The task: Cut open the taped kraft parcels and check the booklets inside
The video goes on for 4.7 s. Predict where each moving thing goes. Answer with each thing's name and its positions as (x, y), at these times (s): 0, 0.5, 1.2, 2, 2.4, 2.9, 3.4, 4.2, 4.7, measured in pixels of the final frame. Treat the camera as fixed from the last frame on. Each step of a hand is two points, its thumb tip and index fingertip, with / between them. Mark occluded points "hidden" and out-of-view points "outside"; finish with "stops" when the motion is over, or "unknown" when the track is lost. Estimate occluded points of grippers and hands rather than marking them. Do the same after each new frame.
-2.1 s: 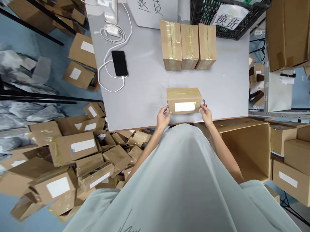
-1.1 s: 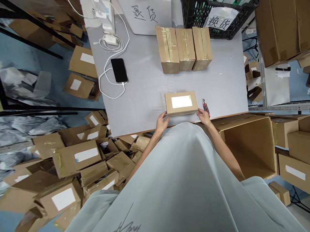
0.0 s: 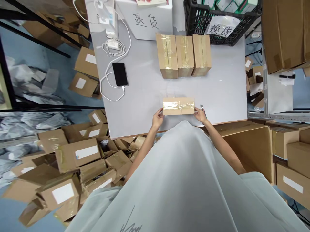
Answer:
taped kraft parcel: (179, 106) (180, 107) (178, 107) (179, 111) (175, 115) (175, 114) (181, 112) (187, 112) (179, 109)
left hand: (165, 114)/(164, 108) (168, 113)/(166, 110) (162, 116)/(163, 116) (163, 112)/(163, 109) (160, 114)/(160, 110) (162, 121)/(162, 111) (167, 113)/(167, 109) (174, 111)/(174, 111) (173, 113)/(170, 108)
right hand: (192, 112)/(190, 107) (193, 109)/(192, 110) (194, 115)/(192, 112) (194, 113)/(193, 113) (189, 118)/(188, 118) (185, 124)/(186, 117) (192, 109)/(193, 115) (198, 111)/(198, 108) (186, 113)/(186, 104)

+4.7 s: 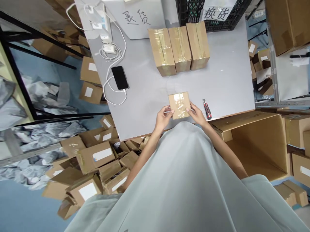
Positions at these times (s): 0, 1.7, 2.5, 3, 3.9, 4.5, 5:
taped kraft parcel: (162, 52) (162, 52) (162, 52) (162, 52) (165, 53) (191, 49) (198, 45)
taped kraft parcel: (180, 48) (180, 48) (180, 48) (180, 48) (184, 48) (209, 46) (216, 41)
taped kraft parcel: (198, 45) (198, 45) (198, 45) (198, 45) (201, 43) (227, 42) (234, 38)
right hand: (187, 108)/(187, 99) (190, 110)/(190, 106) (196, 102)/(196, 101) (202, 78)/(205, 76) (201, 61)/(204, 58) (222, 61)/(226, 58) (228, 59)/(232, 55)

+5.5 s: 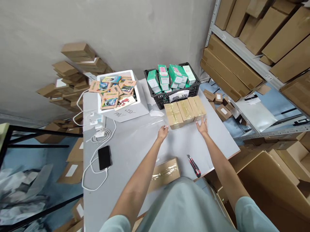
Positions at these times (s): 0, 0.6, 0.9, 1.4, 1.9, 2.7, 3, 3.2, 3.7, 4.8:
taped kraft parcel: (165, 173) (166, 172) (169, 169) (172, 173) stops
red and black utility knife: (194, 166) (194, 166) (194, 166) (196, 162) (197, 163) (164, 178) (165, 178) (164, 179) (160, 181) (192, 171)
left hand: (167, 128)/(167, 128) (154, 177)/(155, 177) (158, 176)/(159, 173) (161, 182)/(153, 169) (161, 184)/(159, 171) (159, 186)/(161, 171) stops
right hand: (196, 122)/(202, 117) (182, 167)/(182, 162) (182, 165)/(181, 159) (195, 165)/(198, 159) (198, 169)/(200, 162) (163, 182)/(171, 175) (163, 180)/(171, 174) (163, 182)/(170, 175) (161, 183)/(168, 177) (193, 173)/(197, 171)

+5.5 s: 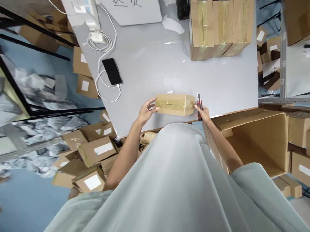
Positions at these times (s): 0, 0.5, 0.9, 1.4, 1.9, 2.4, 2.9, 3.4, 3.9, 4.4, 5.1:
taped kraft parcel: (175, 104) (192, 105) (192, 102) (193, 103) stops
red and black utility knife: (200, 107) (209, 99) (208, 96) (192, 112) (187, 112) (185, 110) (184, 115) (186, 122) (215, 115) (207, 105) (207, 109)
left hand: (159, 108)/(156, 99) (181, 109)/(180, 99) (180, 97)/(179, 95) (180, 98)/(180, 95) (179, 98)/(181, 96) (179, 97)/(181, 96) (179, 98)/(181, 98) (179, 98)/(180, 97) (201, 116)/(206, 103) stops
right hand: (194, 104)/(197, 108) (202, 103)/(205, 105) (204, 100)/(206, 100) (192, 116)/(191, 107) (187, 117)/(186, 107) (186, 115)/(187, 106) (187, 121)/(187, 113) (188, 130)/(188, 120) (213, 119)/(216, 109) (208, 115)/(209, 103) (209, 121)/(210, 107)

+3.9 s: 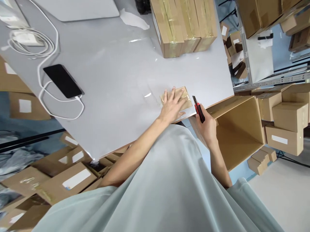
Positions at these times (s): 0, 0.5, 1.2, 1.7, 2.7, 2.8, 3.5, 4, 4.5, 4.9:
taped kraft parcel: (177, 101) (176, 102) (177, 103) (177, 103) (177, 105) (172, 106) stops
red and black utility knife: (199, 110) (190, 102) (191, 105) (191, 105) (203, 105) (199, 100) (197, 95) (184, 104) (172, 111) (170, 111)
left hand: (186, 114)/(189, 100) (182, 112)/(188, 99) (184, 113)/(188, 99) (183, 112)/(187, 100) (181, 115)/(185, 101) (177, 116)/(178, 98) (165, 117)/(151, 99) (170, 121)/(157, 101) (169, 120)/(162, 103) (170, 120)/(162, 103)
right hand: (198, 114)/(199, 104) (193, 111)/(191, 99) (195, 117)/(193, 103) (195, 116)/(193, 103) (200, 110)/(201, 105) (196, 105)/(196, 106) (191, 102)/(193, 102) (184, 108)/(184, 106) (174, 114)/(176, 110) (172, 113)/(175, 108)

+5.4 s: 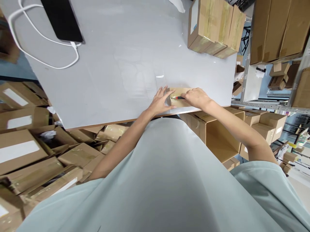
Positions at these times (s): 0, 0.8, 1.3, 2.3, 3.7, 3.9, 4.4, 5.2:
taped kraft parcel: (184, 97) (186, 97) (176, 98) (192, 96) (191, 98) (191, 98) (192, 98) (192, 102)
red and black utility knife: (180, 98) (210, 98) (199, 99) (207, 99) (187, 103) (185, 103) stops
left hand: (178, 108)/(173, 90) (177, 107)/(171, 90) (162, 107)/(153, 90) (182, 90)/(181, 86) (178, 91)/(180, 87) (178, 91)/(180, 88) (179, 92)/(181, 88) (181, 93)/(183, 92)
right hand: (185, 98)/(184, 97) (214, 99)/(212, 98) (196, 99)/(196, 104) (203, 101)/(201, 103) (188, 108)/(187, 97) (186, 110)/(185, 98) (187, 115)/(186, 100) (187, 116)/(186, 102)

